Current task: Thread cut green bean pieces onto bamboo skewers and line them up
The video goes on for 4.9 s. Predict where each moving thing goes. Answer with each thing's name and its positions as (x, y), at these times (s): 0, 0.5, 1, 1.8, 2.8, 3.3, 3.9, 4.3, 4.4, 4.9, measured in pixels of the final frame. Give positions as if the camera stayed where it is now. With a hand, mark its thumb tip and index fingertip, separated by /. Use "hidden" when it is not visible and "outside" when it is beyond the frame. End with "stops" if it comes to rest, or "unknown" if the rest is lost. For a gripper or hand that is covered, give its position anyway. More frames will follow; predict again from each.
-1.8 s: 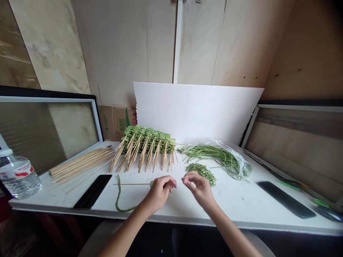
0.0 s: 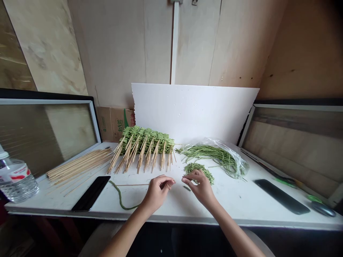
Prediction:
long green bean: (130, 208) (130, 208) (134, 204) (134, 204) (136, 200) (138, 198) (138, 197) stops
left hand: (174, 181)/(176, 185) (173, 183)/(177, 179) (175, 185)/(177, 186) (173, 190)/(179, 195) (175, 187)/(178, 181) (175, 190)/(179, 192) (175, 189)/(178, 189) (174, 190)/(179, 193) (175, 191)/(178, 194) (176, 186)/(178, 190)
right hand: (183, 180)/(183, 180) (190, 174)/(187, 184) (180, 185)/(179, 183) (180, 186)/(181, 190) (180, 186)/(178, 186) (178, 187)/(178, 191) (179, 187)/(178, 189) (176, 188)/(177, 191) (176, 189)/(177, 192) (184, 180)/(183, 181)

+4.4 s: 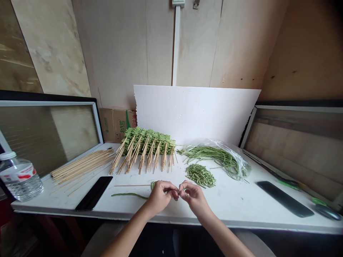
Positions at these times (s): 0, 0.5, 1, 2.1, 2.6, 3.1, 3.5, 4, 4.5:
left hand: (176, 192)/(180, 195) (178, 186)/(179, 190) (175, 182)/(178, 181) (174, 195)/(179, 202) (172, 181)/(178, 183) (174, 185)/(176, 181) (175, 186)/(177, 183) (178, 190)/(177, 184) (178, 189)/(179, 188)
right hand: (177, 190)/(178, 193) (186, 181)/(185, 182) (190, 178)/(190, 188) (182, 190)/(179, 196) (189, 180)/(191, 185) (191, 178)/(192, 186) (192, 185)/(190, 189) (189, 180)/(189, 188) (180, 187)/(179, 187)

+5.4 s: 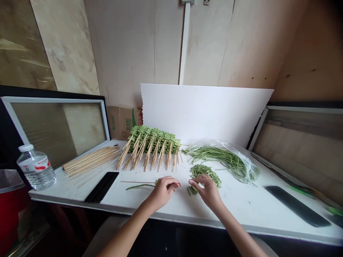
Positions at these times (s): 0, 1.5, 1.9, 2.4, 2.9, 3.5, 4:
long green bean: (149, 185) (149, 200) (151, 192) (152, 186) (148, 185) (146, 198) (152, 192)
left hand: (177, 184)/(182, 187) (176, 194)/(183, 202) (176, 192)/(183, 197) (174, 192)/(182, 197) (171, 179)/(177, 180) (180, 188)/(182, 183) (176, 190)/(183, 196)
right hand: (190, 182)/(189, 184) (185, 191)/(185, 196) (185, 190)/(184, 194) (184, 187)/(184, 190) (189, 183)/(189, 187) (185, 188)/(183, 188) (186, 188)/(184, 193)

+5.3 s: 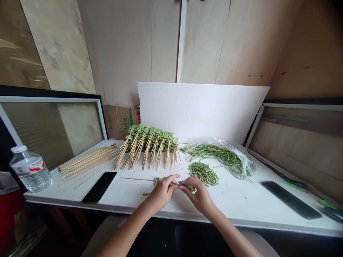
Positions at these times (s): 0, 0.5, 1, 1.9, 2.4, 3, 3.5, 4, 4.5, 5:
long green bean: (148, 194) (153, 186) (173, 182) (177, 187) (178, 187) (175, 182) (174, 179) (178, 183) (180, 187) (177, 183)
left hand: (177, 184)/(181, 177) (176, 189)/(182, 195) (172, 181)/(178, 185) (177, 189)/(181, 178) (175, 187)/(182, 188) (174, 189)/(180, 196) (172, 180)/(178, 179) (179, 186)/(180, 181) (176, 187)/(183, 190) (175, 186)/(181, 191)
right hand: (182, 186)/(180, 183) (183, 187)/(182, 192) (186, 181)/(186, 184) (180, 189)/(179, 186) (181, 187)/(181, 187) (180, 191)/(180, 197) (185, 184)/(186, 185) (183, 185)/(180, 184) (183, 186)/(182, 189) (185, 188)/(184, 190)

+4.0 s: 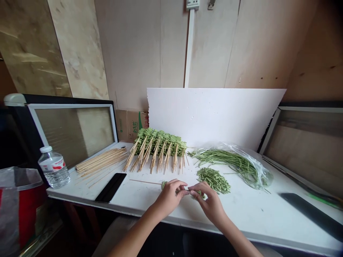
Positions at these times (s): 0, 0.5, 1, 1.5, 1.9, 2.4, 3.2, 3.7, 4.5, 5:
long green bean: (186, 188) (189, 193) (185, 188) (182, 184) (187, 189) (189, 194) hidden hidden hidden hidden
bamboo skewer with bean pieces: (158, 183) (158, 183) (158, 183) (158, 183) (158, 183) (158, 183) (158, 183) (158, 183) (158, 184) (169, 174)
short green bean piece: hidden hidden hidden hidden hidden hidden hidden (179, 186) (195, 179) (203, 175)
left hand: (187, 191)/(189, 187) (184, 192)/(192, 196) (183, 192)/(190, 197) (180, 186)/(185, 183) (187, 192)/(189, 184) (187, 191)/(191, 196) (181, 190)/(187, 196) (182, 178)/(182, 182) (151, 184)/(152, 184) (159, 174)/(162, 177)
right hand: (191, 190)/(189, 189) (192, 192)/(191, 194) (194, 193)/(193, 196) (197, 187)/(196, 188) (192, 192)/(189, 189) (192, 193)/(192, 195) (198, 199)/(197, 204) (194, 189)/(194, 189) (197, 183)/(195, 180) (211, 174)/(206, 173)

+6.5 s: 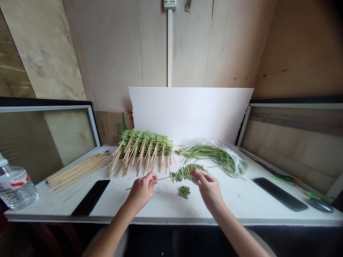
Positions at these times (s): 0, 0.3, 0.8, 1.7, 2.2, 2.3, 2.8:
short green bean piece: (191, 172) (192, 172) (197, 171) (195, 172) (198, 167) (200, 166) (194, 167)
right hand: (195, 171)/(195, 170) (195, 171)/(194, 170) (198, 169)/(196, 169) (194, 172)/(193, 171) (202, 167)/(197, 167) (201, 167)/(198, 167) (197, 169)/(195, 167)

